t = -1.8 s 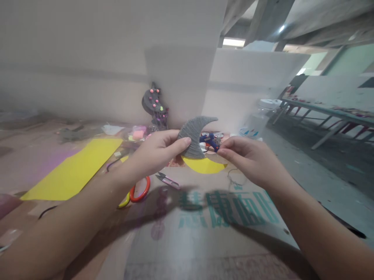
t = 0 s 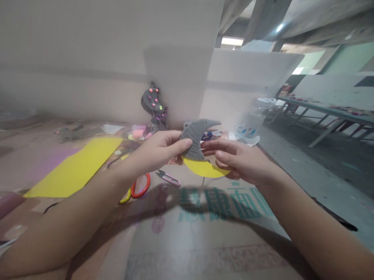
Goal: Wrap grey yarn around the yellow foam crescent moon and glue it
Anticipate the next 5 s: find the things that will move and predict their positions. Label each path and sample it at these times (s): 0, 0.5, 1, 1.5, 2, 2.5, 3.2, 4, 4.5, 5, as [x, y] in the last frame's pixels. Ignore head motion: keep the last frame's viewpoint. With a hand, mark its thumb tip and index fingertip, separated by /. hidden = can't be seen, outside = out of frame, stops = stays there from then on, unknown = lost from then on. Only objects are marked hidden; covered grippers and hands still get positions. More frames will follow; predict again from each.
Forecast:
yellow foam crescent moon with grey yarn: [192, 151] [194, 153] [204, 147] [205, 149] [203, 149] [198, 149] [203, 152] [196, 150] [170, 124] [195, 130]
left hand: [193, 142]/[191, 152] [197, 146]/[195, 157] [191, 137]/[197, 150] [197, 151]/[200, 145] [195, 138]/[195, 140] [193, 141]/[184, 152] [197, 145]/[195, 153] [192, 144]/[184, 152] [163, 116]/[163, 129] [191, 122]/[186, 133]
right hand: [213, 154]/[200, 148] [207, 154]/[201, 156] [211, 149]/[214, 157] [211, 152]/[212, 159] [209, 153]/[212, 160] [209, 155]/[204, 155] [207, 160]/[209, 165] [205, 152]/[202, 155] [190, 179]/[192, 183] [175, 187]/[166, 180]

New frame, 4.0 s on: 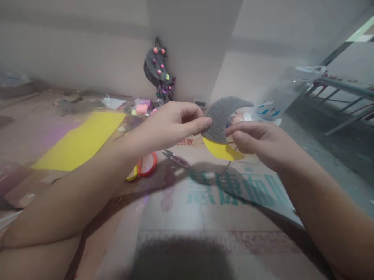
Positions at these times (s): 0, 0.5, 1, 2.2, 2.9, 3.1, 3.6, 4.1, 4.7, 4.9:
yellow foam crescent moon with grey yarn: [215, 130] [184, 92] [215, 103] [237, 86] [253, 55] [259, 58] [251, 59] [211, 89] [224, 103] [223, 106]
small pink thread snips: [176, 159] [176, 159] [180, 163] [249, 178] [241, 157] [240, 158] [222, 206] outside [267, 127] [268, 123]
left hand: [212, 121]/[200, 132] [175, 78]/[174, 101] [213, 91]/[202, 107] [229, 69]/[220, 94] [258, 23]/[239, 67] [254, 37]/[239, 72] [255, 26]/[231, 71] [204, 71]/[195, 96] [217, 85]/[209, 111] [218, 91]/[210, 115]
right hand: [227, 133]/[221, 137] [206, 164]/[207, 168] [183, 169]/[173, 162] [238, 175]/[238, 191] [232, 154]/[243, 172] [231, 155]/[239, 174] [218, 205]/[216, 213] [321, 115]/[304, 123] [240, 124]/[241, 135] [245, 121]/[244, 135]

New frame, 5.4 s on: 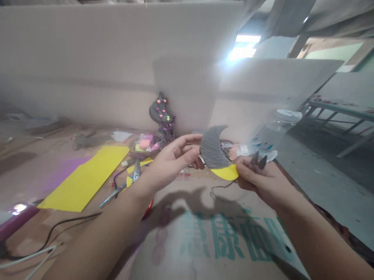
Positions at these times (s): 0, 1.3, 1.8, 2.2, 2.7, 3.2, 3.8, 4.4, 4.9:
yellow foam crescent moon with grey yarn: [213, 156] [213, 169] [209, 166] [214, 169] [218, 168] [221, 170] [220, 171] [218, 164] [220, 165]
small pink thread snips: [257, 164] [248, 176] [244, 165] [250, 165] [245, 170] [249, 166] [247, 167] [242, 164] [244, 163]
left hand: [200, 151]/[205, 139] [219, 167]/[214, 173] [215, 164]/[213, 166] [213, 161]/[200, 176] [224, 174]/[219, 176] [218, 169]/[215, 179] [220, 176]/[209, 183] [216, 173]/[204, 179] [214, 173]/[206, 181]
right hand: [235, 163]/[243, 176] [221, 173]/[222, 175] [245, 171]/[234, 159] [240, 172]/[230, 168] [227, 173]/[225, 176] [231, 171]/[226, 172] [231, 174]/[227, 176] [226, 168]/[226, 169] [229, 167]/[226, 168]

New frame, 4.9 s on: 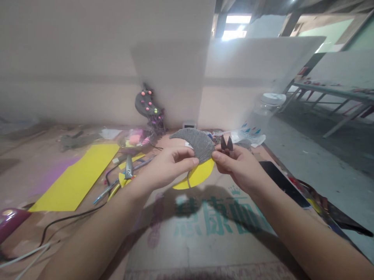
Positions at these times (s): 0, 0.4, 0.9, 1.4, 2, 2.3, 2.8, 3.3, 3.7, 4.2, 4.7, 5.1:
yellow foam crescent moon with grey yarn: [204, 152] [204, 151] [207, 156] [209, 155] [211, 154] [212, 151] [208, 150] [207, 148] [207, 149] [207, 152] [209, 151] [213, 153]
small pink thread snips: [227, 148] [226, 152] [231, 148] [228, 152] [230, 148] [230, 146] [227, 155] [224, 159] [222, 159] [221, 161] [242, 155] [236, 158]
left hand: [199, 160]/[191, 168] [202, 160]/[196, 168] [208, 170]/[201, 172] [204, 168]/[199, 173] [206, 167]/[202, 171] [208, 165]/[203, 166] [202, 163]/[199, 166] [200, 162]/[196, 166] [199, 163]/[196, 168] [199, 166]/[197, 168] [202, 164]/[199, 168] [210, 167]/[207, 166]
right hand: [212, 153]/[211, 155] [209, 157]/[211, 159] [213, 153]/[214, 158] [211, 158]/[214, 163] [214, 154]/[226, 166] [220, 148]/[219, 158] [227, 159]/[220, 151] [223, 161]/[223, 158] [222, 161]/[223, 158] [221, 161]/[222, 160] [228, 155]/[231, 141] [218, 156]/[218, 165]

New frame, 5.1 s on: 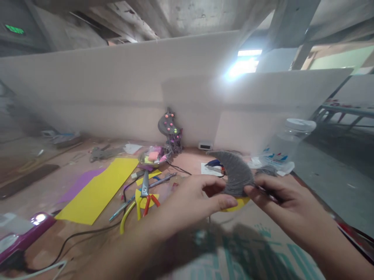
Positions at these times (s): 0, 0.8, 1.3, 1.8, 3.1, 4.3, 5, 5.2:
yellow foam crescent moon with grey yarn: [240, 183] [233, 180] [231, 181] [229, 180] [238, 183] [236, 181] [239, 182] [239, 182]
small pink thread snips: [269, 194] [260, 195] [259, 195] [257, 187] [256, 177] [253, 193] [256, 195] [256, 195]
left hand: [239, 200]/[233, 198] [226, 185]/[223, 195] [228, 185]/[218, 200] [223, 192]/[218, 199] [233, 194]/[231, 196] [233, 193]/[230, 194] [231, 194]/[227, 197] [231, 194]/[230, 197]
right hand: [246, 188]/[247, 199] [241, 187]/[242, 199] [240, 192]/[238, 200] [238, 188]/[241, 198] [241, 180]/[249, 197] [254, 197]/[246, 188] stops

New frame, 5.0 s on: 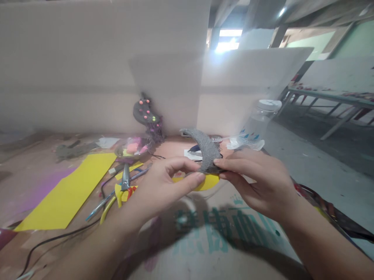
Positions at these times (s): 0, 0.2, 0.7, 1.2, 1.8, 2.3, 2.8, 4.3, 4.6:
small pink thread snips: [224, 171] [225, 171] [225, 169] [224, 173] [227, 171] [223, 174] [247, 159] [238, 164] [237, 168]
left hand: [203, 173]/[201, 177] [203, 173]/[203, 177] [203, 175]/[203, 177] [204, 176]/[203, 179] [204, 176]/[204, 178] [204, 176]/[205, 180] [204, 172]/[205, 175] [200, 167]/[200, 175] [199, 163]/[201, 171]
right hand: [224, 172]/[216, 166] [224, 173]/[216, 166] [225, 173]/[219, 165] [223, 174]/[215, 167] [225, 174]/[218, 167] [223, 174]/[215, 168] [233, 162]/[238, 146] [220, 164]/[223, 173] [218, 166]/[219, 175]

